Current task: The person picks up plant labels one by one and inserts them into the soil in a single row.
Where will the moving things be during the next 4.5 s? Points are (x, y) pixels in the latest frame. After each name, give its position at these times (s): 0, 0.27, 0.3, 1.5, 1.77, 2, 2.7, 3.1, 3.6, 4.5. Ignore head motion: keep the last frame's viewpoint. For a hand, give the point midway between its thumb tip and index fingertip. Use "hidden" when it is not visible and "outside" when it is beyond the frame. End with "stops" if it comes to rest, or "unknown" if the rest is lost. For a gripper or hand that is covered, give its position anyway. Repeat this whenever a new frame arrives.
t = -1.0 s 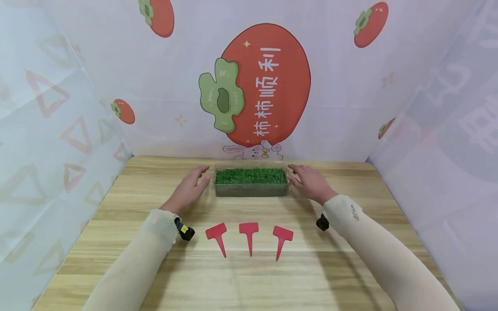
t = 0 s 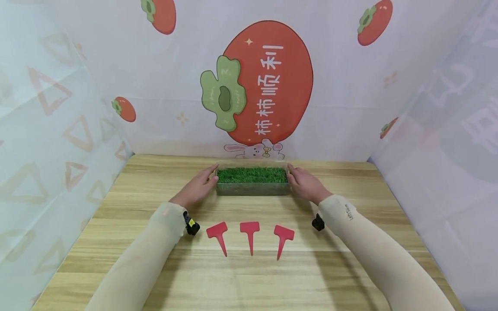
right hand: (284, 170) (285, 170) (285, 170) (286, 174) (285, 175) (285, 176) (286, 178) (286, 177) (290, 182) (273, 232)

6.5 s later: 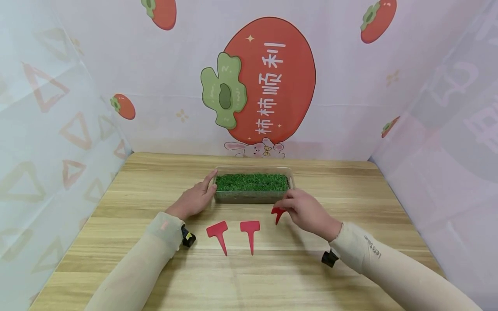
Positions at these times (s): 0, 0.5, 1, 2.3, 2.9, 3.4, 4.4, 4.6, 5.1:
red T-shaped plant label: (279, 213) (280, 190) (282, 174) (277, 176) stops
right hand: (276, 209) (281, 187) (283, 169) (274, 174) (273, 176) (273, 175) (273, 173) (272, 174) (263, 188)

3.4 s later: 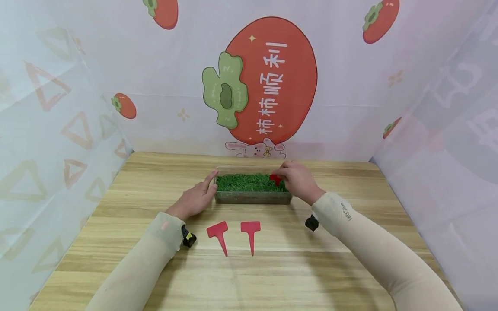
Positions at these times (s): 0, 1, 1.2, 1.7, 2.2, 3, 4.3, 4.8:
right hand: (274, 176) (274, 173) (272, 174) (264, 188) (253, 208) (242, 235) (241, 241) (239, 242)

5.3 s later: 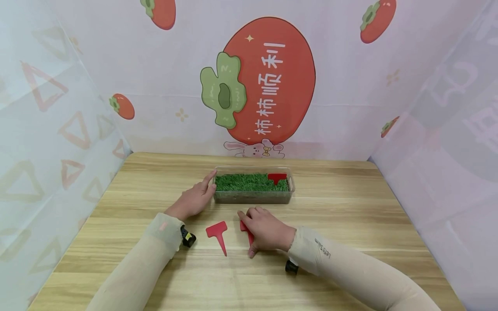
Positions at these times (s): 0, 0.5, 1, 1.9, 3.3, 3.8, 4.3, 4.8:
red T-shaped plant label: (248, 231) (248, 231) (248, 230) (251, 229) (254, 180) (256, 172) (253, 173) (253, 175)
right hand: (238, 236) (238, 238) (239, 234) (244, 223) (249, 175) (251, 168) (248, 170) (248, 172)

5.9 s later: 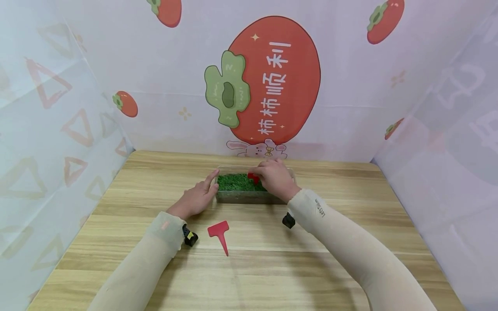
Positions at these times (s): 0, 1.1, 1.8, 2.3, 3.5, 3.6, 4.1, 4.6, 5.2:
right hand: (249, 174) (250, 175) (244, 187) (234, 214) (212, 247) (212, 248) (213, 246) (214, 245) (222, 243)

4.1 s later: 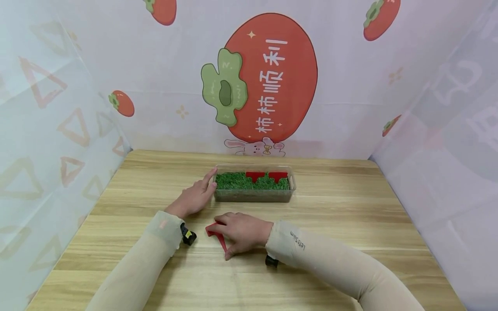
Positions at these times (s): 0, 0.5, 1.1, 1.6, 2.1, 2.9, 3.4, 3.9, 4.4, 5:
red T-shaped plant label: (217, 233) (217, 234) (224, 232) (225, 234) (227, 233) (229, 224) (231, 211) (232, 194) (230, 181) (233, 173)
right hand: (211, 245) (213, 244) (220, 242) (219, 242) (220, 240) (223, 221) (226, 206) (228, 190) (227, 176) (228, 169)

